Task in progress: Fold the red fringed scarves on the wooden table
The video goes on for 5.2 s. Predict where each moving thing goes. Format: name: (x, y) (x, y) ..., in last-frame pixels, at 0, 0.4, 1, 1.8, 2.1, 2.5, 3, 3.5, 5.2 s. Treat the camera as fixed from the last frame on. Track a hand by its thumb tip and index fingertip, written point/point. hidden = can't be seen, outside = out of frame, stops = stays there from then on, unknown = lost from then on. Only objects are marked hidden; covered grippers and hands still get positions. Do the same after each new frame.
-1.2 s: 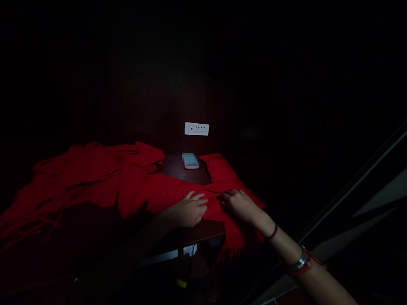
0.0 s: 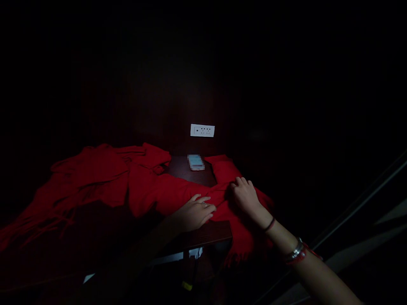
red fringed scarf: (187, 191) (184, 193) (186, 192) (187, 189) (196, 201) (197, 200) (197, 202) (197, 203) (201, 200)
left hand: (211, 215)/(215, 212) (208, 224)/(214, 218) (212, 206)/(213, 203) (202, 215)/(203, 216) (213, 190)/(212, 189) (205, 191)/(207, 189) (205, 191)/(209, 184) (207, 192)/(210, 182) (222, 186)/(218, 184)
right hand: (232, 191)/(231, 192) (233, 221)/(227, 211) (234, 190)/(233, 189) unknown

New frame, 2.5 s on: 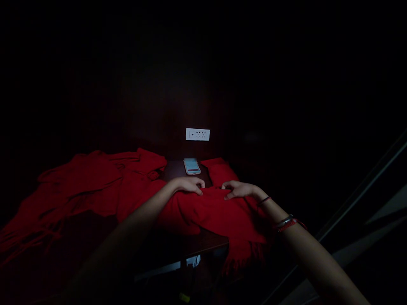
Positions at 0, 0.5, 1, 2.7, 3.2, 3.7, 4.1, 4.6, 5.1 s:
red fringed scarf: (194, 206) (194, 208) (194, 209) (198, 206) (199, 205) (197, 209) (203, 209) (183, 211) (188, 210)
left hand: (202, 197)/(203, 194) (202, 196)/(206, 188) (204, 197)/(207, 186) (219, 190)/(215, 188) (210, 185)/(205, 189) (207, 191)/(206, 186) (204, 221)/(204, 197) (179, 185)/(180, 182) (182, 211)/(180, 189)
right hand: (226, 200)/(224, 197) (229, 198)/(214, 190) (226, 195)/(234, 190) (250, 157)/(244, 153) (264, 172)/(266, 172) (219, 205)/(219, 190) (219, 222)/(221, 197) (199, 193)/(202, 196) (206, 192)/(208, 193)

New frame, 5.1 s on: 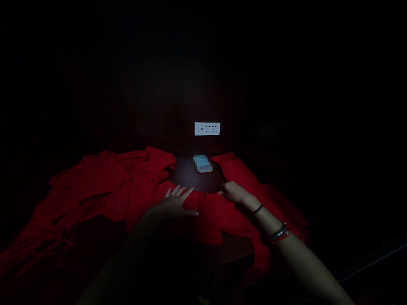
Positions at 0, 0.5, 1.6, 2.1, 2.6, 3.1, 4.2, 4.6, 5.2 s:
left hand: (196, 214)/(192, 188) (201, 216)/(202, 191) (201, 221)/(203, 192) (212, 197)/(217, 197) (212, 203)/(215, 198) (211, 206)/(215, 205) (176, 180)/(169, 183) (184, 184)/(179, 191) unknown
right hand: (220, 192)/(222, 192) (230, 231)/(222, 211) (225, 204)/(219, 197) (229, 224)/(220, 211) (238, 235)/(223, 232) (229, 221)/(216, 214) (216, 188)/(219, 196) (213, 188)/(214, 191) (215, 189)/(212, 183)

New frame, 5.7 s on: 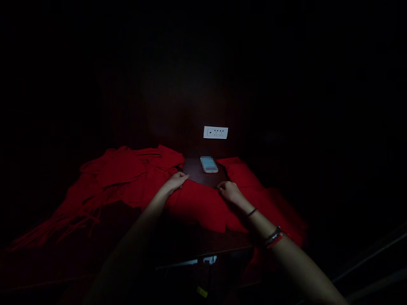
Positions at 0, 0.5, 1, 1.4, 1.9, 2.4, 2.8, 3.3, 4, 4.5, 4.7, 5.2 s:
red fringed scarf: (204, 205) (204, 205) (204, 207) (203, 210) (199, 205) (196, 208) (194, 208) (190, 206) (186, 212) (189, 203) (193, 194) (193, 199)
left hand: (187, 178)/(188, 178) (186, 180)/(185, 182) (179, 217)/(177, 194) (170, 222)/(178, 197) (190, 193)/(193, 183) (189, 202)/(189, 190) (154, 179)/(153, 175) (147, 165)/(149, 167) unknown
right hand: (221, 189)/(217, 189) (223, 194)/(222, 189) (222, 223)/(221, 205) (225, 225)/(220, 211) (202, 212)/(203, 191) (200, 223)/(202, 190) (196, 201)/(199, 181) (175, 189)/(181, 176) (172, 202)/(178, 180) unknown

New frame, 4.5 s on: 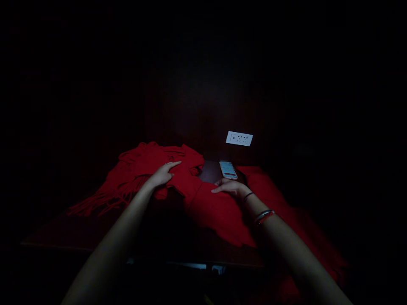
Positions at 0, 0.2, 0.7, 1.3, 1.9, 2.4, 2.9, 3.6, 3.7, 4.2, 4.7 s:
red fringed scarf: (207, 206) (212, 198) (211, 202) (208, 203) (209, 204) (208, 205) (207, 202) (209, 203) (209, 202) (209, 208) (208, 210)
left hand: (172, 174)/(179, 161) (183, 159)/(189, 146) (196, 193)/(191, 196) (185, 188)/(180, 193) (177, 191)/(173, 192) (184, 189)/(183, 186) (178, 182)/(179, 182) unknown

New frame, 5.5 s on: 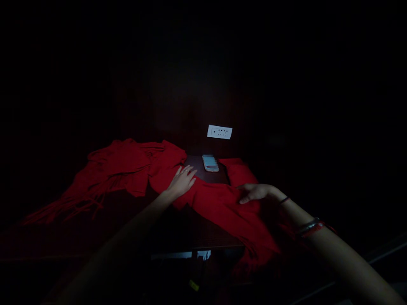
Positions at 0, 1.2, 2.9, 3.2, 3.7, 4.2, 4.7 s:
red fringed scarf: (211, 202) (199, 198) (199, 206) (186, 214) (185, 222) (182, 224) (193, 218)
left hand: (197, 181)/(198, 174) (188, 184)/(181, 174) (181, 188)/(183, 190) (170, 198)/(171, 199) (167, 215)/(167, 202) unknown
right hand: (240, 202)/(234, 193) (203, 185)/(204, 173) (205, 183)/(209, 169) (200, 207)/(203, 185) (207, 228)/(204, 200) (197, 204)/(204, 184) (207, 197)/(209, 185)

